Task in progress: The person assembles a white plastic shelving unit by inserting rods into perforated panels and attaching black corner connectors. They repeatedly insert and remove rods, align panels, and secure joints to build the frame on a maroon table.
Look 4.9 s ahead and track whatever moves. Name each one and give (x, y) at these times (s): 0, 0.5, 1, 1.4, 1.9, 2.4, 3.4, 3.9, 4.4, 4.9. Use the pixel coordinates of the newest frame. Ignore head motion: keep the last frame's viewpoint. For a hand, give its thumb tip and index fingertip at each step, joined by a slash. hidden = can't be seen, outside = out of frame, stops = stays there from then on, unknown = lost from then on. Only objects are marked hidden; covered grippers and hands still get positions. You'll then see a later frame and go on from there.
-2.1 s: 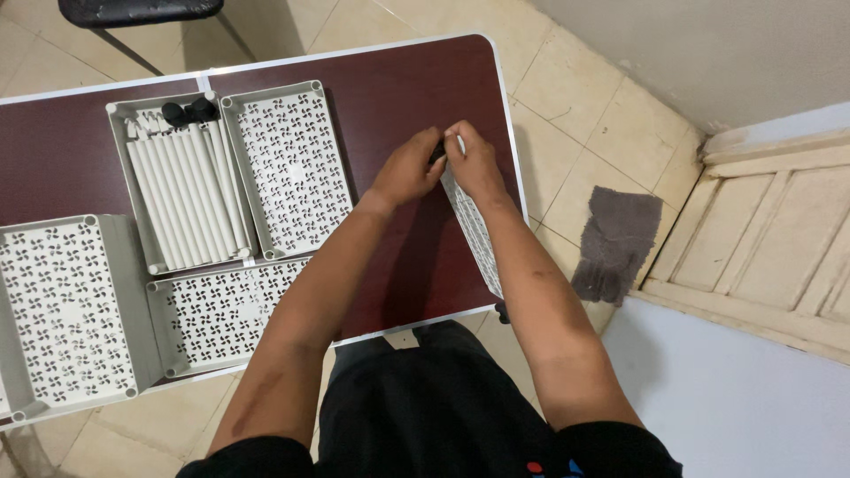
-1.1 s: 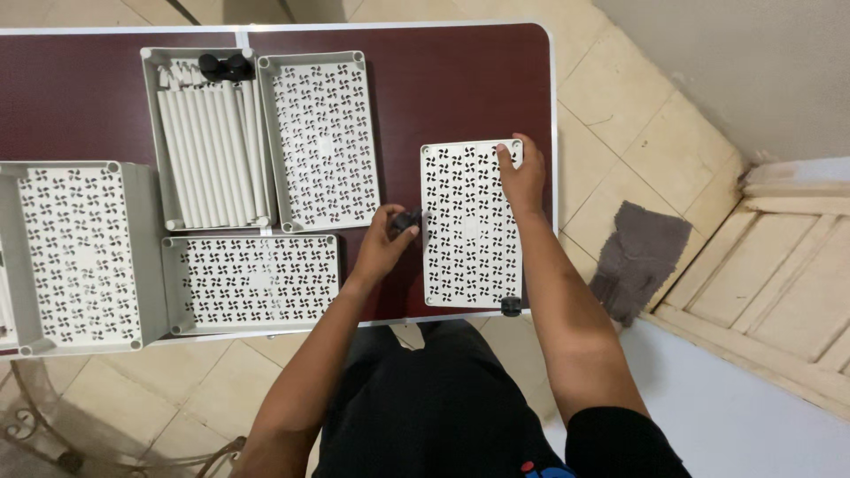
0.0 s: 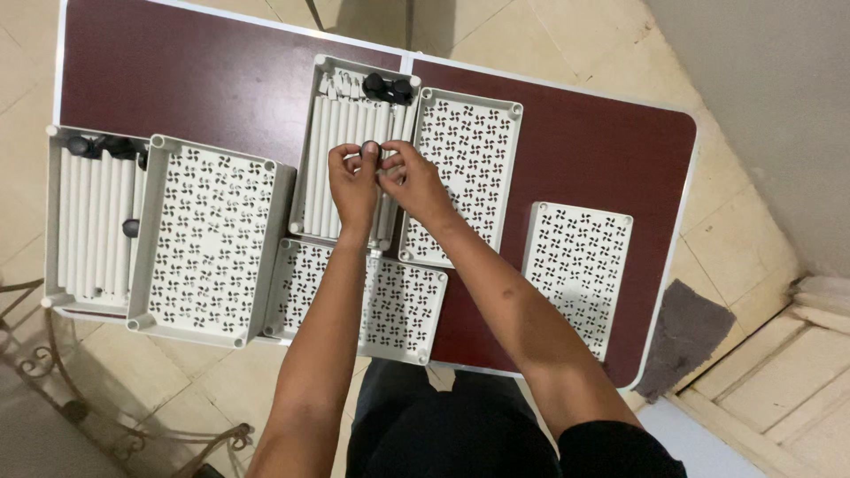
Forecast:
white perforated plastic tray: (575, 275) (575, 275) (575, 275) (575, 275) (558, 286) (542, 274) (549, 267) (550, 261) (553, 261) (561, 258)
black caster wheel: (373, 157) (356, 98) (354, 85) stops
black caster wheel: hidden (593, 366) (593, 366) (593, 366) (584, 373) (570, 358) (559, 397) (542, 385) (506, 374) (476, 365)
left hand: (371, 147)/(360, 149) (357, 112)/(348, 103) (372, 170)/(373, 161) (472, 331)/(474, 319) (503, 339)/(493, 327) (568, 370)/(566, 341) (552, 381)/(551, 364) (544, 376)/(543, 362) (525, 368)/(520, 362) (476, 364)/(476, 346)
right hand: (380, 179)/(384, 148) (368, 119)/(370, 95) (434, 195)/(435, 181) (528, 335)/(545, 317) (558, 362)/(579, 344) (552, 356)/(563, 332) (547, 335)/(550, 338) (548, 329)/(539, 327) (559, 315)/(554, 310) (586, 320)/(603, 313)

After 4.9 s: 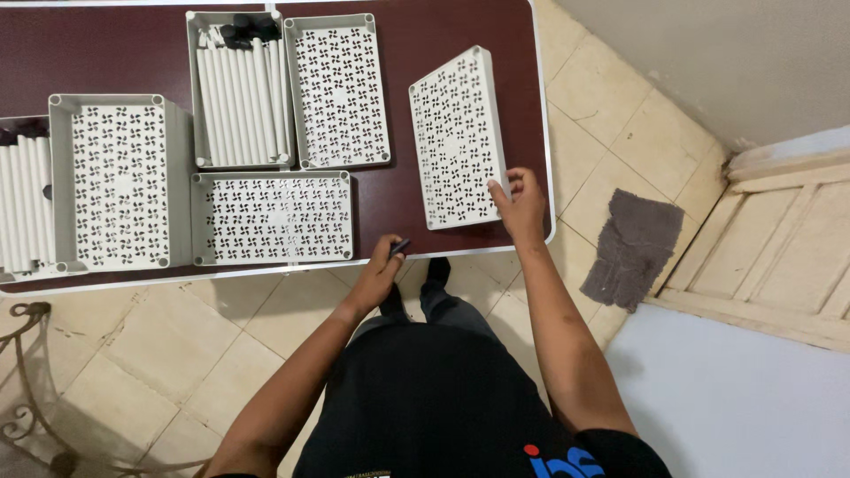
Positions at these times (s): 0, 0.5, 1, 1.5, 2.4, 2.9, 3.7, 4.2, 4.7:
white perforated plastic tray: (457, 139) (458, 161) (459, 148) (459, 148) (459, 148) (459, 148) (467, 176) (456, 165) (442, 154)
black caster wheel: (397, 247) (404, 258) (412, 237) (347, 175) (260, 26) (256, 34) stops
left hand: (403, 254)/(403, 242) (415, 265)/(405, 249) (417, 243)/(405, 234) (342, 182)/(334, 178) (263, 47)/(254, 32) (259, 100)/(259, 87) (400, 225)/(400, 210) (411, 229)/(403, 212) (417, 192)/(420, 189)
right hand: (491, 184)/(507, 177) (492, 202)/(499, 201) (463, 203)/(464, 184) (361, 186)/(351, 169) (280, 43)/(277, 27) (314, 80)/(309, 66) (491, 230)/(497, 218) (490, 217)/(482, 224) (429, 222)/(432, 213)

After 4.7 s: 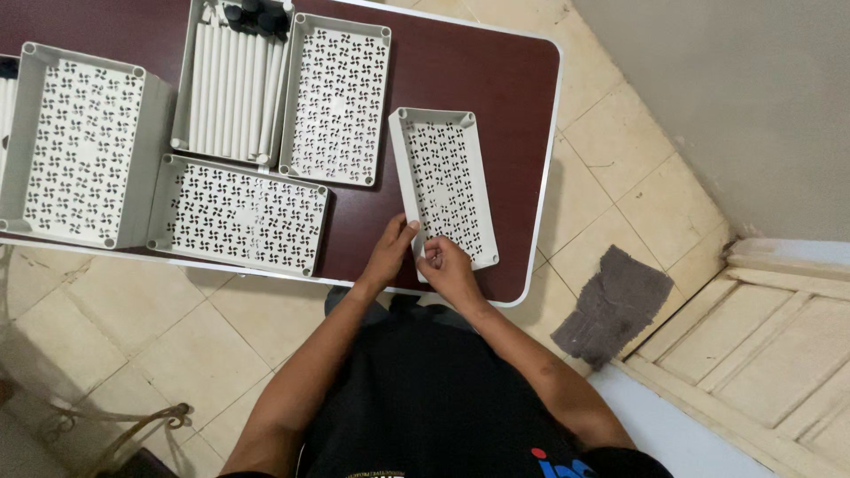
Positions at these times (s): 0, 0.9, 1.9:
white perforated plastic tray: (445, 190) (450, 207) (251, 243)
left hand: (412, 225)/(416, 219) (403, 234)/(402, 212) (290, 299)/(264, 298)
right hand: (418, 259)/(424, 250) (469, 273)/(489, 244) (316, 210)/(305, 201)

